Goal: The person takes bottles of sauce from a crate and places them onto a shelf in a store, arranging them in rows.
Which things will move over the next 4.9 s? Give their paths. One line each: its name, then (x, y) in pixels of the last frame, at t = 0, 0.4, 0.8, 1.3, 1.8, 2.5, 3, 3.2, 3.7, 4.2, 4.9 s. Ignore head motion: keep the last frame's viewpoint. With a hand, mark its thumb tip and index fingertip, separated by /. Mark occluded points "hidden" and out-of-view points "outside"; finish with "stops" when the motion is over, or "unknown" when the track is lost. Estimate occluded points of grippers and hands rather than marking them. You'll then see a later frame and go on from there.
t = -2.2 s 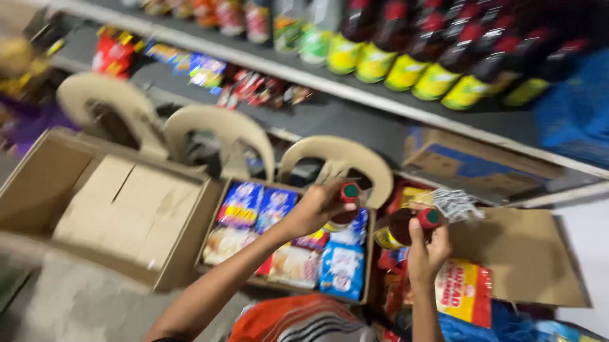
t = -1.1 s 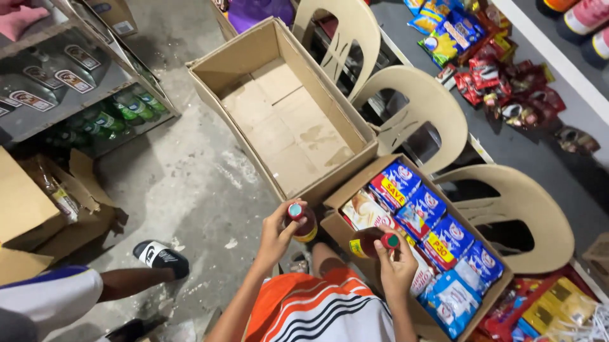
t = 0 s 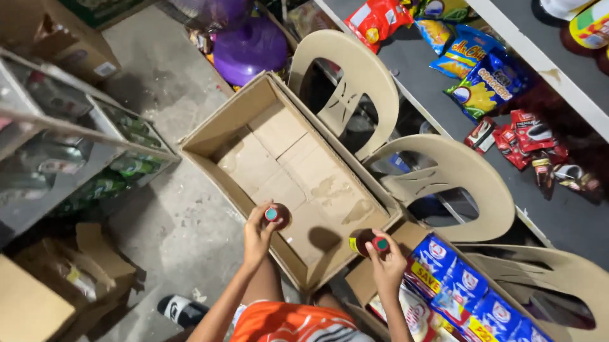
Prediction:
brown sauce bottle with yellow label: (276, 216) (271, 164) (279, 120) (282, 111) (283, 109) (283, 107) (283, 107) (283, 107) (283, 107) (283, 107) (278, 101)
brown sauce bottle with yellow label: (366, 243) (331, 208) (299, 151) (294, 115) (291, 109) (290, 107) (290, 107) (290, 107) (290, 107) (291, 113) (295, 116)
large open cardboard box: (290, 185) (290, 185) (290, 185) (290, 185) (290, 185) (294, 185) (294, 181) (295, 180) (293, 171) (295, 165) (295, 165)
left hand: (277, 221)/(273, 206) (266, 169)/(269, 154) (271, 118)/(278, 105) (272, 102)/(284, 97) (272, 101)/(281, 89) (245, 99)/(246, 88) (247, 91)/(243, 85) (241, 91)/(243, 82) (240, 87)/(246, 77) (245, 91)/(247, 78) (283, 108)/(281, 102)
right hand: (369, 245)/(376, 233) (328, 214)/(335, 206) (297, 160)/(303, 151) (293, 121)/(301, 113) (287, 113)/(296, 102) (322, 129)/(325, 123) (323, 129)/(328, 126) (325, 128)/(328, 124) (290, 130)/(295, 121) (290, 119)/(297, 109) (294, 117)/(301, 118)

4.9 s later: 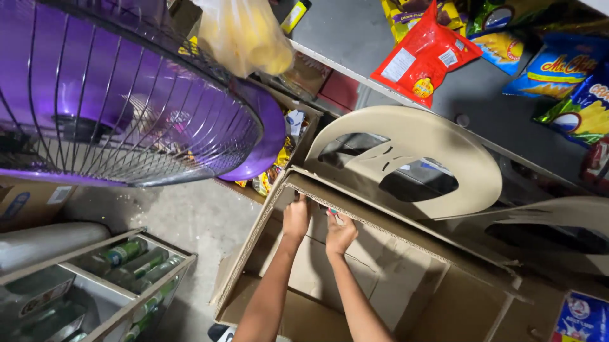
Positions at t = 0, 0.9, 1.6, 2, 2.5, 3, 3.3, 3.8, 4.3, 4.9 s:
large open cardboard box: (362, 276) (368, 294) (367, 295) (366, 294) (374, 293) stops
left hand: (310, 203)/(303, 194) (258, 270)/(241, 247) (250, 260)/(238, 235) (259, 259)/(244, 235) (356, 332)/(368, 304) outside outside outside outside outside
right hand: (330, 212)/(338, 210) (407, 295)/(413, 280) (412, 256)/(426, 228) (413, 261)/(429, 233) outside/(461, 338) outside outside outside outside outside

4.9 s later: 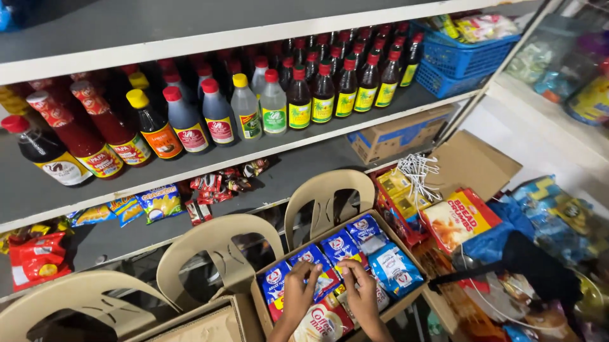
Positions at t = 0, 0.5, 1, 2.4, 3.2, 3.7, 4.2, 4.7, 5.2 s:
brown sauce bottle with yellow label: (299, 100) (299, 100) (301, 107) (295, 120) (311, 201) (322, 275) (321, 324) outside outside
brown sauce bottle with yellow label: (323, 96) (323, 96) (323, 96) (333, 106) (371, 178) (364, 244) (352, 285) outside outside
left hand: (319, 268)/(317, 272) (320, 180)/(320, 172) (316, 99)/(300, 74) (313, 115)/(300, 103) (324, 174)/(318, 170) (321, 255)/(315, 252) (309, 319)/(301, 313) outside outside
right hand: (345, 269)/(340, 265) (352, 203)/(347, 201) (354, 142)/(352, 140) (335, 97)/(338, 85) (374, 151)/(370, 147) (356, 221)/(350, 219) (334, 263)/(329, 263) (285, 338)/(284, 339) outside

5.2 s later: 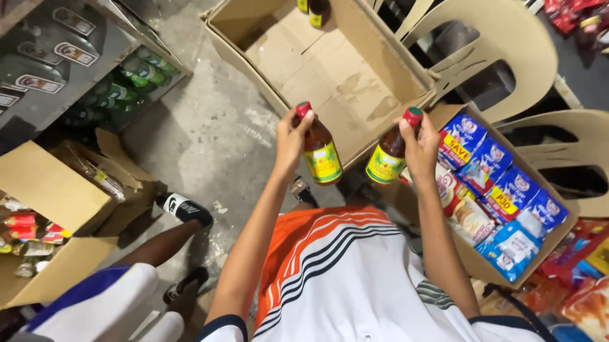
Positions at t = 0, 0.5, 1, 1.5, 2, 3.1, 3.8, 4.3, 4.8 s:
brown sauce bottle with yellow label: (320, 149) (308, 128) (313, 60) (324, 32) (338, 6) (342, 1) (341, 2) outside outside
brown sauce bottle with yellow label: (391, 152) (367, 135) (347, 88) (345, 71) (345, 57) (355, 29) (354, 25) (358, 19) (358, 19)
left hand: (311, 113)/(312, 113) (304, 89)/(304, 89) (319, 53)/(315, 40) (326, 26)/(326, 15) (330, 1)/outside outside (339, 1)/outside (325, 9)/outside (325, 2)/outside
right hand: (402, 122)/(403, 118) (377, 102)/(378, 98) (348, 73)/(357, 63) (342, 58)/(354, 47) (341, 45)/(351, 37) (350, 14)/(360, 3) (347, 14)/outside (337, 28)/(365, 15) (337, 34)/(347, 28)

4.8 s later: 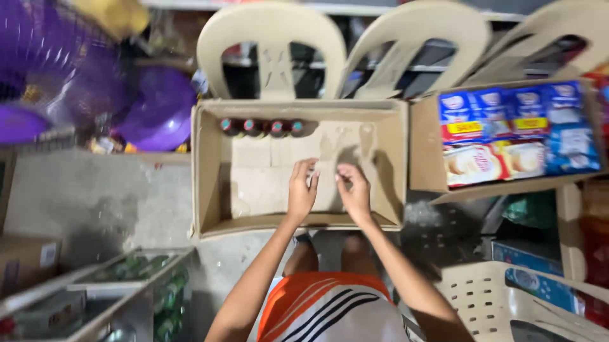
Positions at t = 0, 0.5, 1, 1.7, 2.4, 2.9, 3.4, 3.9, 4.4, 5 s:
left hand: (317, 173)/(316, 160) (403, 179)/(400, 184) (536, 183)/(525, 192) outside outside outside outside outside outside outside
right hand: (338, 176)/(341, 166) (422, 183)/(422, 181) (568, 197)/(549, 206) outside outside outside outside outside outside outside

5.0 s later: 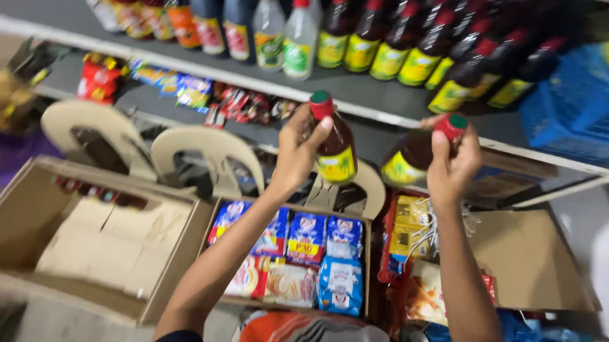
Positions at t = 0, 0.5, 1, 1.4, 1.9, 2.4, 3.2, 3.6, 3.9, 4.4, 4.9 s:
brown sauce bottle with yellow label: (333, 143) (270, 240) (188, 295) (132, 327) outside (67, 303) (62, 272) (89, 245) (136, 223) (161, 200) (162, 196)
brown sauce bottle with yellow label: (419, 155) (338, 227) (291, 266) (239, 278) (195, 284) (177, 259) (139, 249) (135, 258) (159, 244) (178, 236) (178, 215)
left hand: (330, 118)/(331, 107) (247, 224)/(251, 216) (123, 297)/(130, 288) (47, 332)/(57, 321) outside outside (3, 252)/(2, 243) (41, 231)/(42, 222) (98, 216)/(100, 205) (129, 195)/(128, 185) (130, 190)/(130, 180)
right hand: (438, 130)/(440, 120) (320, 198)/(315, 197) (256, 250)/(251, 247) (185, 266)/(185, 261) (117, 274)/(121, 268) (103, 246)/(108, 238) (68, 238)/(77, 227) (80, 245)/(88, 234) (120, 233)/(126, 224) (144, 227)/(148, 218) (141, 206)/(146, 198)

